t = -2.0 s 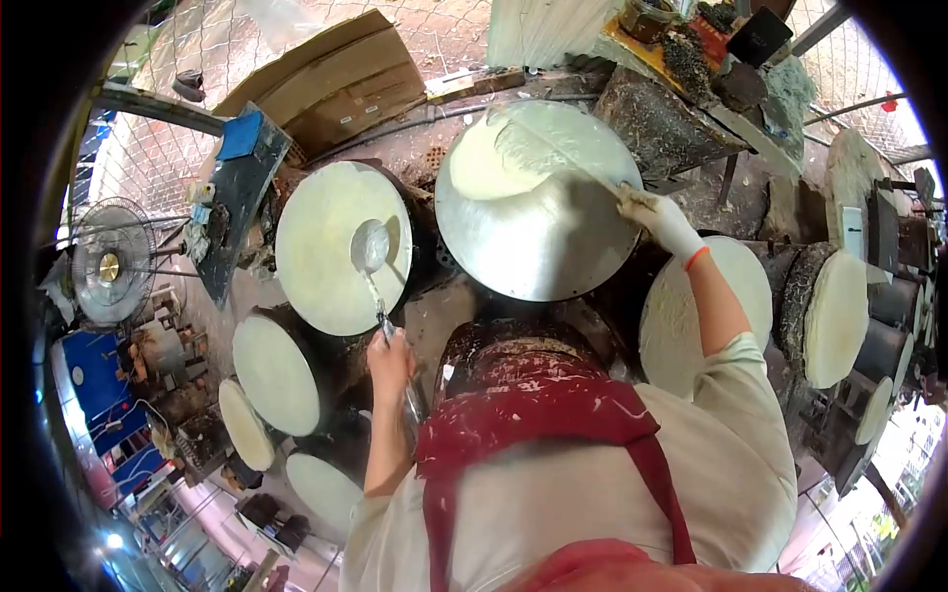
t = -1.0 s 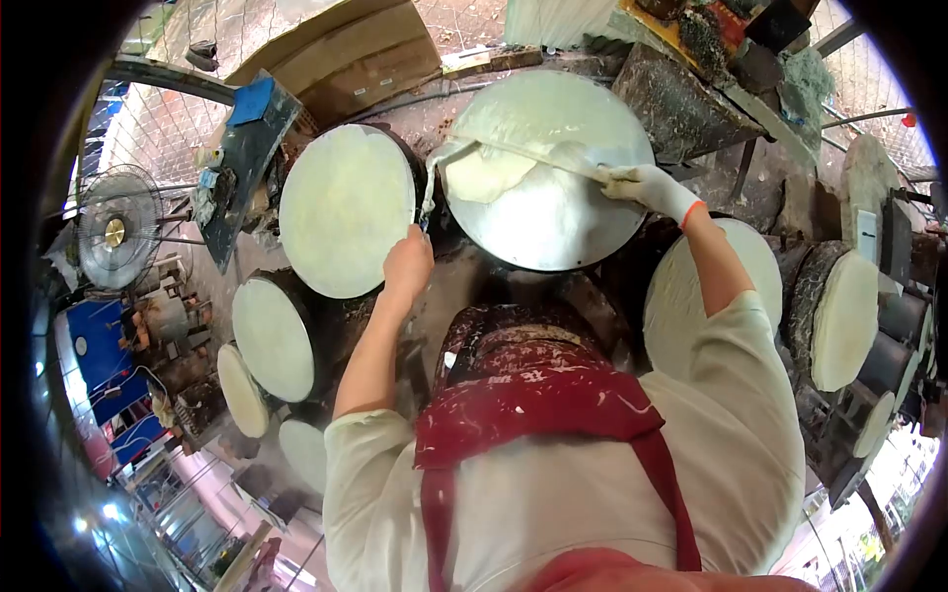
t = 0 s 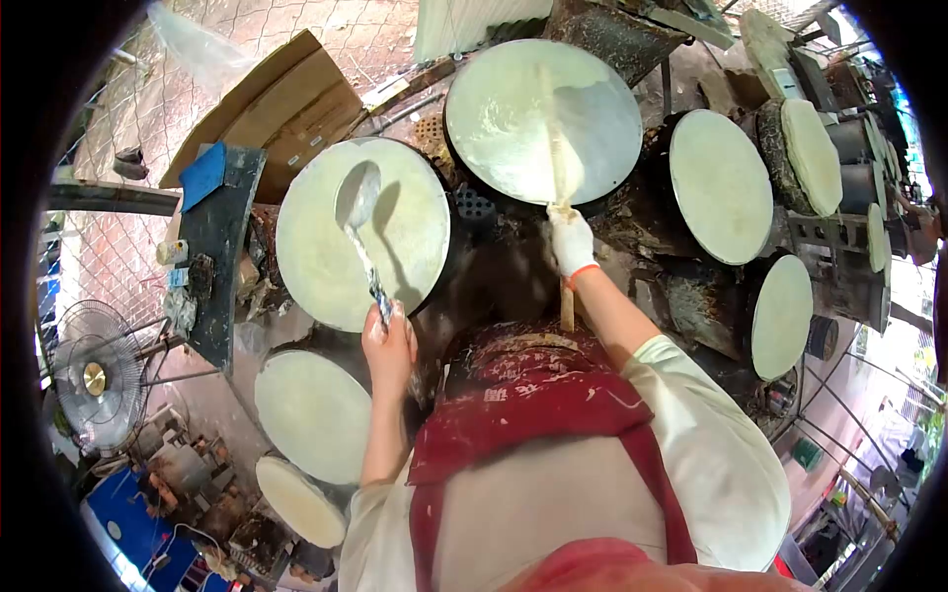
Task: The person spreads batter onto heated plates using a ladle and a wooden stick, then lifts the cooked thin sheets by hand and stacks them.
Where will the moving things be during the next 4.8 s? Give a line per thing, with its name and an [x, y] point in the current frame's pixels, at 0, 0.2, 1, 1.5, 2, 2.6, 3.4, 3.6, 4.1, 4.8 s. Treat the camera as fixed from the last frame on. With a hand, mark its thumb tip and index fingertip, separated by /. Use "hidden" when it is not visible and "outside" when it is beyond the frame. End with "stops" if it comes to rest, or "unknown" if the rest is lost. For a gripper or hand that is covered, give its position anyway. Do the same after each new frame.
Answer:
metal ladle: [370, 271] [376, 288] [514, 268] [507, 263] [540, 234] [552, 152] [544, 149] [509, 123] [605, 162] [672, 170]
long wooden stick: [561, 185] [554, 198] [621, 139] [604, 74] [643, 155] [644, 142] [586, 175] [609, 195] [709, 232] [809, 106]
thin round cooked sheet: [721, 186] [721, 186] [721, 186] [721, 186] [721, 186] [721, 186] [721, 186] [721, 186] [721, 186] [769, 149]
left hand: [398, 303]/[402, 308] [407, 318]/[412, 322] [544, 295]/[546, 301] [536, 293]/[540, 298] [559, 260]/[564, 267] [568, 166]/[570, 176] [536, 141]/[544, 146] [489, 141]/[509, 147] [574, 174]/[606, 180] [664, 189]/[674, 198]
right hand: [547, 205]/[549, 216] [549, 214]/[548, 228] [640, 179]/[644, 186] [637, 112]/[650, 97] [652, 196]/[644, 186] [666, 179]/[656, 181] [604, 219]/[594, 219] [613, 229]/[604, 229] [727, 257]/[737, 236] [821, 160]/[824, 143]

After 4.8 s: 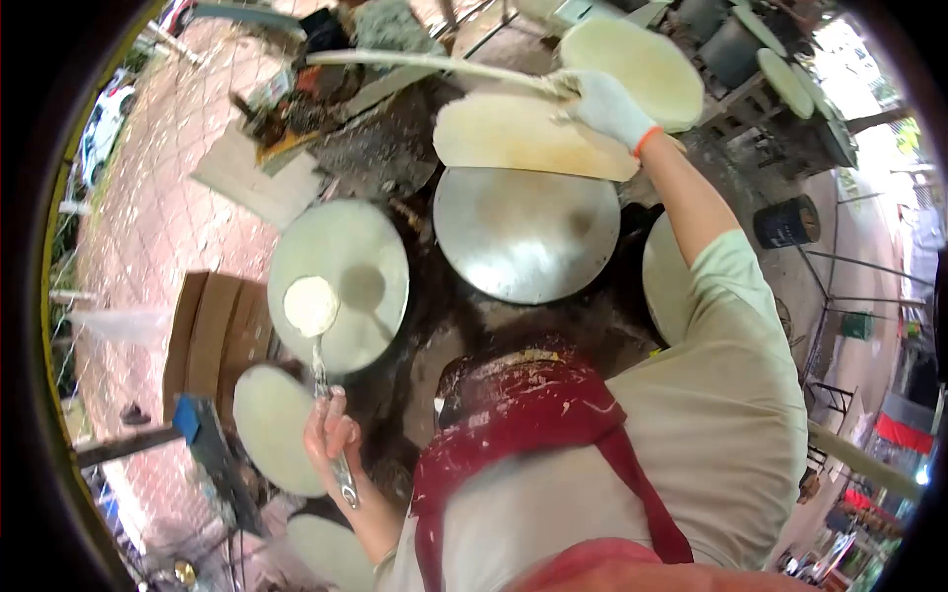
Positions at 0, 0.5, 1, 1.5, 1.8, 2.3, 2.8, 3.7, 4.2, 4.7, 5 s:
metal ladle: [320, 373] [373, 251] [555, 177] [552, 188] [454, 141] [390, 264] [397, 294] [422, 342] [416, 280] [471, 320] [469, 321]
long wooden stick: [489, 71] [720, 46] [711, 94] [636, 187] [586, 223] [549, 208] [599, 187] [549, 203] [546, 235] [555, 260] [555, 275]
thin round cooked sheet: [533, 138] [629, 29] [632, 72] [635, 87] stops
left hand: [313, 402]/[331, 396] [359, 280]/[384, 276] [548, 191]/[566, 200] [554, 215]/[540, 210] [479, 183]/[465, 174] [407, 295]/[409, 298] [418, 316]/[421, 323] [445, 362]/[448, 371] [432, 307]/[427, 315] [474, 363]/[465, 359] [469, 354]/[467, 349]
right hand: [559, 114]/[551, 86] [711, 37]/[708, 40] [701, 94]/[720, 110] [653, 244]/[659, 225] [593, 270]/[594, 261] [570, 257]/[571, 250] [609, 230]/[607, 222] [601, 223]/[591, 219] [610, 236]/[599, 227] [616, 268]/[604, 262] [558, 316]/[556, 323]

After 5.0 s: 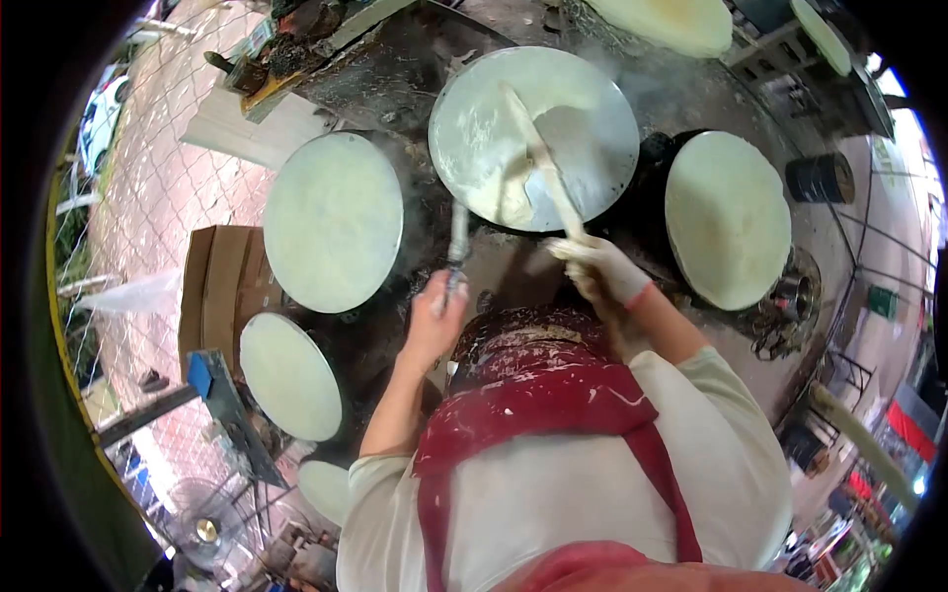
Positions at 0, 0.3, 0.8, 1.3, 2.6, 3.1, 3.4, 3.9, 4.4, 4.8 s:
metal ladle: [458, 252] [339, 277] [361, 313] [432, 333] [448, 290] [467, 299] [474, 207] [518, 184] [458, 195] [478, 219]
long wooden stick: [560, 200] [507, 221] [568, 211] [612, 159] [640, 182] [634, 168] [637, 177] [582, 225] [588, 221] [640, 228]
left hand: [458, 288]/[456, 283] [362, 309]/[367, 308] [385, 340]/[391, 339] [458, 349]/[463, 348] [467, 309]/[475, 311] [483, 310]/[492, 312] [492, 214]/[497, 218] [525, 191]/[528, 195] [441, 210]/[451, 218] [448, 238]/[478, 247]
right hand: [563, 246]/[561, 254] [494, 239]/[504, 242] [565, 242]/[579, 247] [633, 207]/[639, 212] [645, 220]/[638, 211] [653, 207]/[643, 205] [653, 214]/[646, 209] [600, 268]/[595, 260] [582, 268]/[577, 264] [631, 301]/[671, 269]

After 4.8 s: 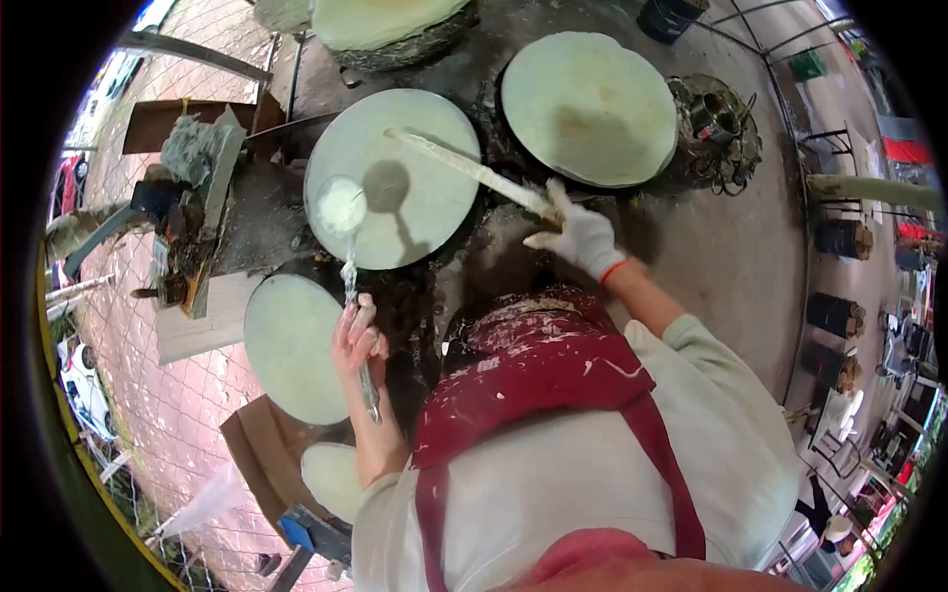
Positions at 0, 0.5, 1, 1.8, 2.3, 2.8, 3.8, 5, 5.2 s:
metal ladle: [350, 281] [391, 258] [368, 251] [351, 371] [491, 453] [660, 500] [719, 427] [705, 521] [704, 427]
long wooden stick: [496, 182] [694, 111] [643, 32] outside [317, 57] [429, 325] [697, 407] [658, 322] [696, 251]
thin round cooked sheet: [590, 108] [584, 113] [581, 110] outside outside [386, 5] stops
left hand: [343, 309]/[361, 300] [379, 302]/[400, 280] [361, 292]/[373, 270] [363, 394]/[368, 374] [513, 460]/[512, 456] [665, 500]/[669, 496] [717, 426]/[722, 421] [708, 518]/[716, 505] [706, 437]/[720, 424]
right hand: [537, 242]/[552, 190] [674, 123]/[681, 125] [661, 84]/[662, 72] outside [360, 29]/[356, 20] [488, 303]/[467, 295] [709, 387]/[698, 384] [705, 308]/[687, 298] [739, 267]/[724, 253]

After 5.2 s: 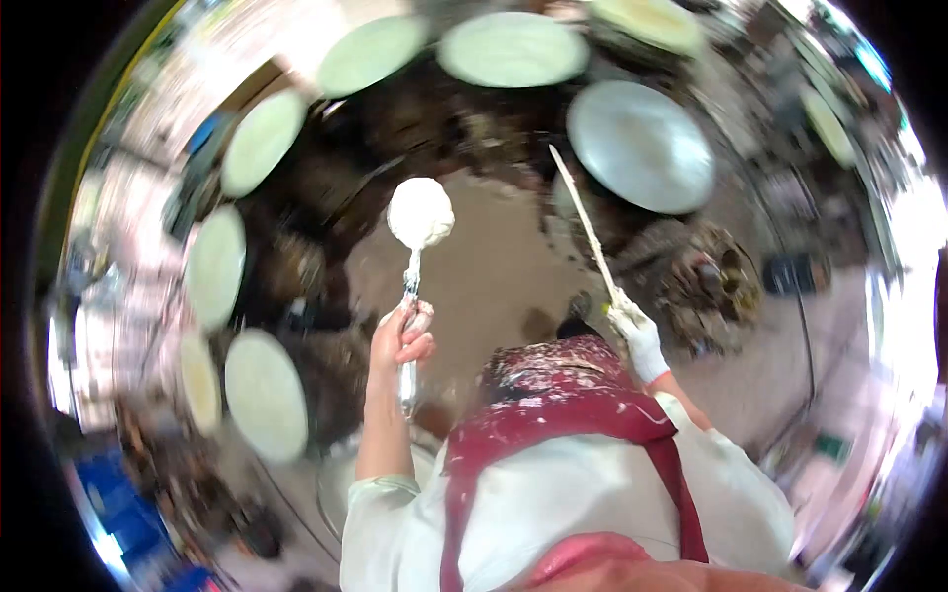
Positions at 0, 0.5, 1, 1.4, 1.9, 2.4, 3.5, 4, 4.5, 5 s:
metal ladle: [412, 281] [703, 144] [664, 105] [597, 80] [557, 98] [555, 120] [565, 113] [584, 164] [510, 81] [422, 139]
long wooden stick: [595, 249] [735, 227] [705, 185] [688, 167] [686, 152] [717, 158] [682, 162] [677, 184] [604, 149] [621, 205]
left hand: [401, 299]/[422, 313] [703, 146]/[705, 163] [663, 124]/[656, 122] [596, 98]/[593, 103] [560, 117]/[560, 123] [565, 139]/[566, 146] [565, 132]/[556, 133] [570, 184]/[559, 180] [511, 110]/[512, 116] [426, 161]/[427, 167]
right hand: [615, 316]/[617, 297] [728, 271]/[733, 266] [695, 217]/[694, 219] [681, 199]/[683, 202] [696, 189]/[696, 189] [722, 186]/[718, 186] [724, 189]/[715, 184] [719, 216]/[710, 213] [599, 158]/[587, 167] [617, 189]/[608, 204]

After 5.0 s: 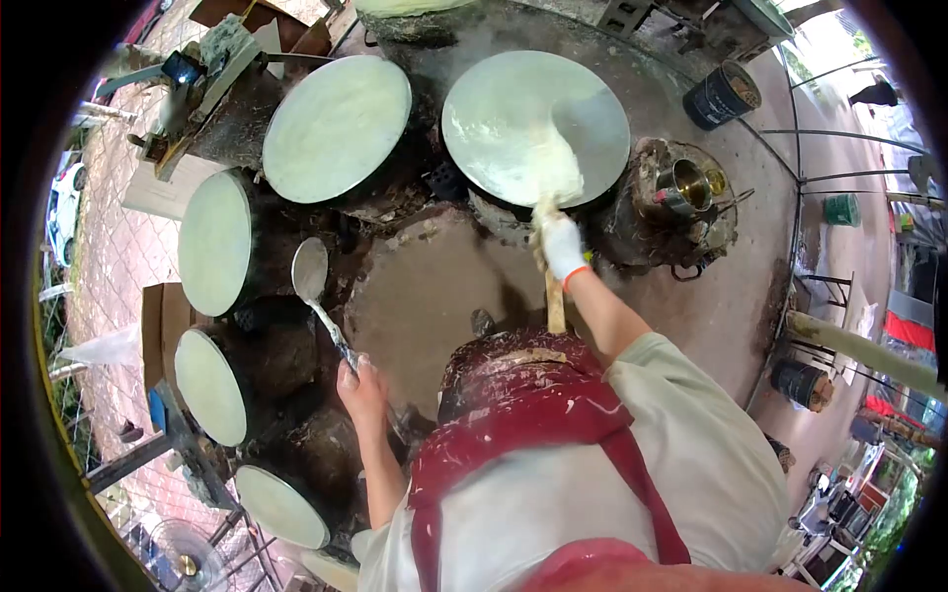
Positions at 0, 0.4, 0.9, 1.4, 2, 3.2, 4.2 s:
metal ladle: [338, 337] [407, 296] [477, 277] [479, 284] [535, 162] [551, 145] [252, 507]
long wooden stick: [550, 222] [604, 176] [616, 167] [602, 82] [650, 143] [594, 184] [244, 342]
left hand: [362, 355]/[369, 357] [434, 324]/[441, 325] [501, 302]/[507, 305] [507, 306]/[511, 311] [552, 185]/[553, 201] [536, 165]/[561, 167] [257, 511]/[261, 504]
right hand: [536, 211]/[535, 227] [607, 192]/[605, 210] [633, 189]/[628, 191] [615, 107]/[628, 89] [662, 183]/[652, 179] [620, 211]/[615, 200] [276, 343]/[263, 319]

